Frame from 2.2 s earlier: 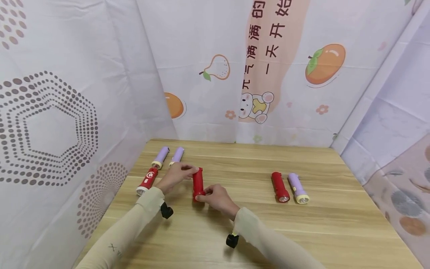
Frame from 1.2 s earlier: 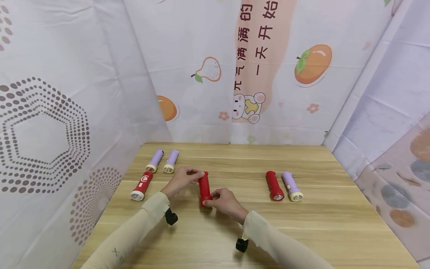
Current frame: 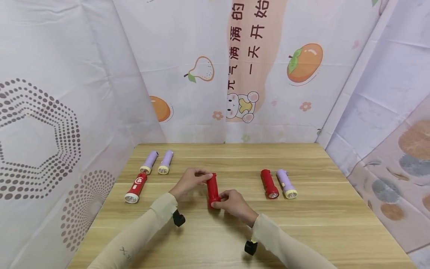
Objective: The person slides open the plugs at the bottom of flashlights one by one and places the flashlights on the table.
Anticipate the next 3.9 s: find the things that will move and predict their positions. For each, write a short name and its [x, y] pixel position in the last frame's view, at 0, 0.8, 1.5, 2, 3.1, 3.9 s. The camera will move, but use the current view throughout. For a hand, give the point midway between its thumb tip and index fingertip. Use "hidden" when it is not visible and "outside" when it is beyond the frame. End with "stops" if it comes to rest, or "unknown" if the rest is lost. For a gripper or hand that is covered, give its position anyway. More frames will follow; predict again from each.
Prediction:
red flashlight: [212, 191] [220, 191] [225, 192] [228, 192] [232, 194] [234, 197]
left hand: [210, 176] [217, 177] [223, 177] [225, 177] [233, 184] [235, 192]
right hand: [212, 205] [219, 206] [225, 206] [227, 205] [231, 205] [232, 206]

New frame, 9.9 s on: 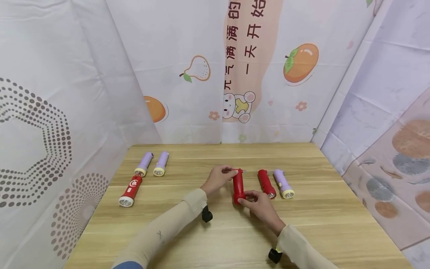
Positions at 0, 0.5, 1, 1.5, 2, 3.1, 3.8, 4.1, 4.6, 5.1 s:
left hand: [236, 173] [239, 171] [240, 172] [242, 173] [242, 174] [238, 174] [211, 172] [201, 173] [188, 169] [172, 160]
right hand: [239, 199] [242, 197] [245, 194] [246, 194] [246, 193] [248, 188] [224, 185] [215, 186] [204, 190] [193, 189]

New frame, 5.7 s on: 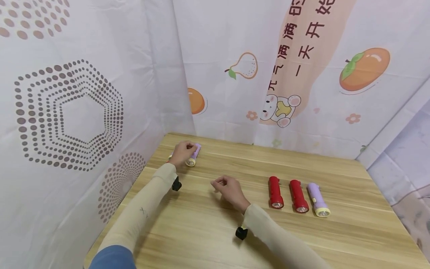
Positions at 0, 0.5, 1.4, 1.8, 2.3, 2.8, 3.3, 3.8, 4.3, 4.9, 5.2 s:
purple flashlight with yellow rim: [193, 155] [193, 155] [193, 155] [194, 154] [194, 153] [195, 153] [194, 154] [194, 154] [194, 156] [202, 160] [208, 164]
left hand: [195, 148] [193, 145] [191, 145] [191, 146] [189, 146] [191, 146] [191, 148] [192, 146] [193, 146] [201, 148] [208, 151]
right hand: [211, 184] [203, 178] [195, 170] [193, 167] [191, 165] [191, 165] [188, 165] [188, 166] [191, 167] [200, 171] [206, 176]

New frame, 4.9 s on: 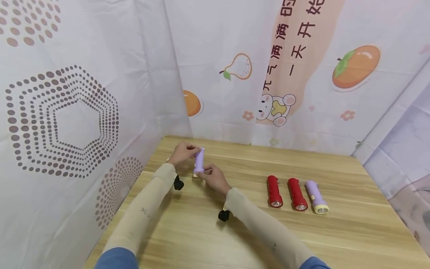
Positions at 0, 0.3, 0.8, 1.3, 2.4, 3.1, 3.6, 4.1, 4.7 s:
purple flashlight with yellow rim: [199, 162] [205, 166] [213, 173] [218, 181] [224, 191] [226, 194] [227, 200] stops
left hand: [198, 150] [205, 152] [212, 159] [217, 167] [222, 178] [225, 183] [226, 194] [226, 196] [226, 191]
right hand: [198, 173] [204, 177] [211, 186] [218, 194] [224, 204] [225, 207] stops

